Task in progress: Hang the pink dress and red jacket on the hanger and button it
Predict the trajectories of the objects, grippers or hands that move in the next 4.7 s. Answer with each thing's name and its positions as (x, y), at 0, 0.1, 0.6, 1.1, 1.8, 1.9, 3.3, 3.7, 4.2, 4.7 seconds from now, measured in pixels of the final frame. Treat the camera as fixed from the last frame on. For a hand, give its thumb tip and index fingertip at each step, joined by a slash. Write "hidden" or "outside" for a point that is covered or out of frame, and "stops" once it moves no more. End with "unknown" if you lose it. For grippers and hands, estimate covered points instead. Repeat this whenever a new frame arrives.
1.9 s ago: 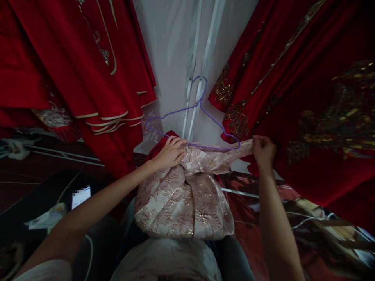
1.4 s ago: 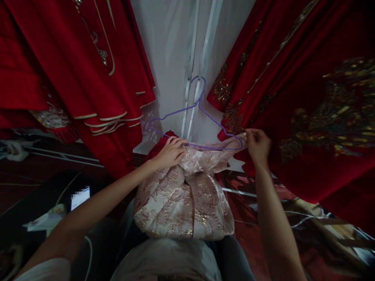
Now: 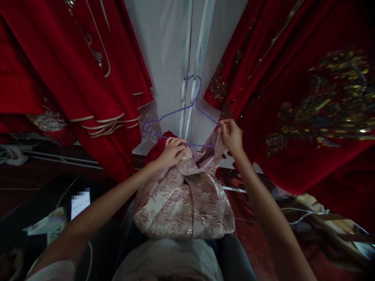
small red jacket: (157, 148) (157, 148) (157, 148) (157, 148) (157, 148) (157, 148) (157, 148) (157, 148) (156, 157) (148, 147)
left hand: (186, 151)/(187, 153) (185, 148)/(187, 150) (145, 130)/(147, 133) (142, 129)/(145, 131) (142, 130)/(144, 131) (142, 129)/(145, 130) (162, 146)/(159, 146) (163, 151)/(160, 145) (162, 150)/(159, 151) (150, 122)/(152, 125)

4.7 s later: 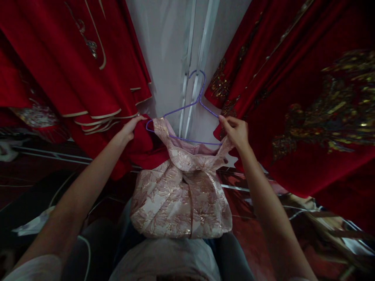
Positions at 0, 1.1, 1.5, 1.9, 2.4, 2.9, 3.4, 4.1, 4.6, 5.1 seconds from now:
small red jacket: (146, 146) (156, 145) (152, 145) stops
left hand: (149, 120)/(150, 123) (169, 125)/(165, 129) stops
right hand: (222, 117)/(221, 127) (196, 135)/(195, 140) (190, 135)/(186, 144) (193, 141)/(194, 152) (197, 143)/(196, 150) (198, 143)/(196, 144) (196, 143)/(195, 148) (198, 146)/(201, 153) (195, 138)/(200, 141) (206, 123)/(204, 119)

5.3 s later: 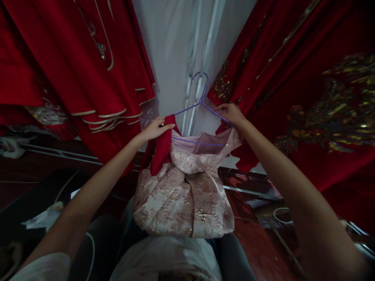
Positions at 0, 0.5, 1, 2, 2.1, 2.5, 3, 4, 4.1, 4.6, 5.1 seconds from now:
purple clothes hanger: (201, 101) (200, 102) (202, 102) (199, 101) (197, 102) (195, 101) (194, 101) (194, 102) (195, 101) (192, 100) (199, 102)
small red jacket: (161, 146) (160, 145) (161, 147) (159, 146) (157, 145) (156, 143) (159, 141) (159, 142) (161, 139) (179, 130) (187, 130)
right hand: (215, 117)/(213, 114) (208, 137)/(208, 134) (239, 128)/(236, 133) (196, 135)/(192, 138) (190, 131)/(182, 132) (180, 127)/(175, 132) (179, 117)/(173, 124) (181, 131)/(182, 136) (183, 137)/(183, 132) (194, 117)/(192, 114) (227, 117)/(225, 113)

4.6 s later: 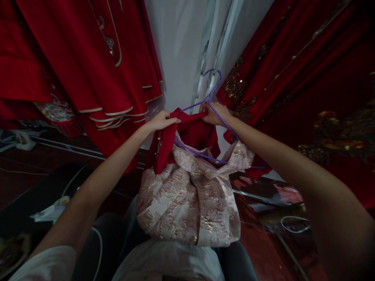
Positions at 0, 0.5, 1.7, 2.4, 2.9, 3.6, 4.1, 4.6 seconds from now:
purple clothes hanger: (207, 100) (214, 102) stops
pink brocade dress: (190, 195) (191, 197) (192, 200) (196, 207) stops
small red jacket: (187, 131) (196, 131) (199, 137) (202, 130) (201, 130) (201, 136) stops
left hand: (181, 121)/(174, 125) (184, 127)/(179, 130) (184, 132)/(177, 137) (183, 128)/(179, 130) (184, 133)/(182, 131) (199, 140)/(192, 137) (199, 142)/(198, 140) (200, 144)/(198, 140)
right hand: (204, 118)/(202, 114) (240, 118)/(238, 114) unknown

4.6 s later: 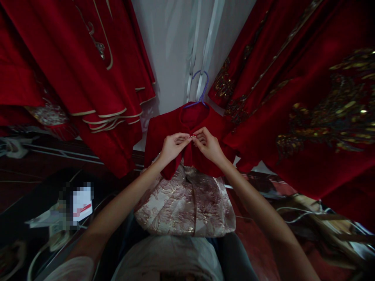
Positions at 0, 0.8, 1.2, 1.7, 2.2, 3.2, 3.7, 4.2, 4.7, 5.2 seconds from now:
small red jacket: (191, 133) (191, 134) (192, 135) (192, 136) (193, 137) (191, 137) (190, 138) (190, 138) (190, 138) (189, 142)
left hand: (192, 141)/(190, 137) (189, 143)/(192, 140) (189, 149)/(186, 140) (187, 154)/(187, 152) (179, 154)/(181, 147) (169, 146)/(165, 145) (166, 146)/(163, 144) (169, 146)/(169, 143) (169, 148)/(169, 145) (171, 164)/(171, 157)
right hand: (193, 138)/(195, 136) (191, 141)/(196, 137) (190, 156)/(192, 137) (199, 154)/(201, 149) (203, 156)/(208, 157) (175, 154)/(180, 148) (171, 150)/(173, 145) (170, 145)/(170, 142) (171, 145)/(170, 143) (177, 160)/(177, 152)

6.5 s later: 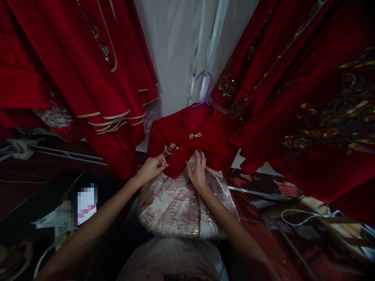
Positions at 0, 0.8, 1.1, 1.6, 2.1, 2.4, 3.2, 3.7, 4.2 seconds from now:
left hand: (169, 165)/(166, 165) (171, 167)/(172, 168) stops
right hand: (189, 162)/(196, 151) (207, 158)/(208, 153) (198, 159)/(199, 156) (196, 177)/(198, 178) (203, 168)/(206, 168) (187, 175)/(184, 166) (189, 168)/(189, 165) (197, 165)/(196, 163) (189, 170)/(186, 166)

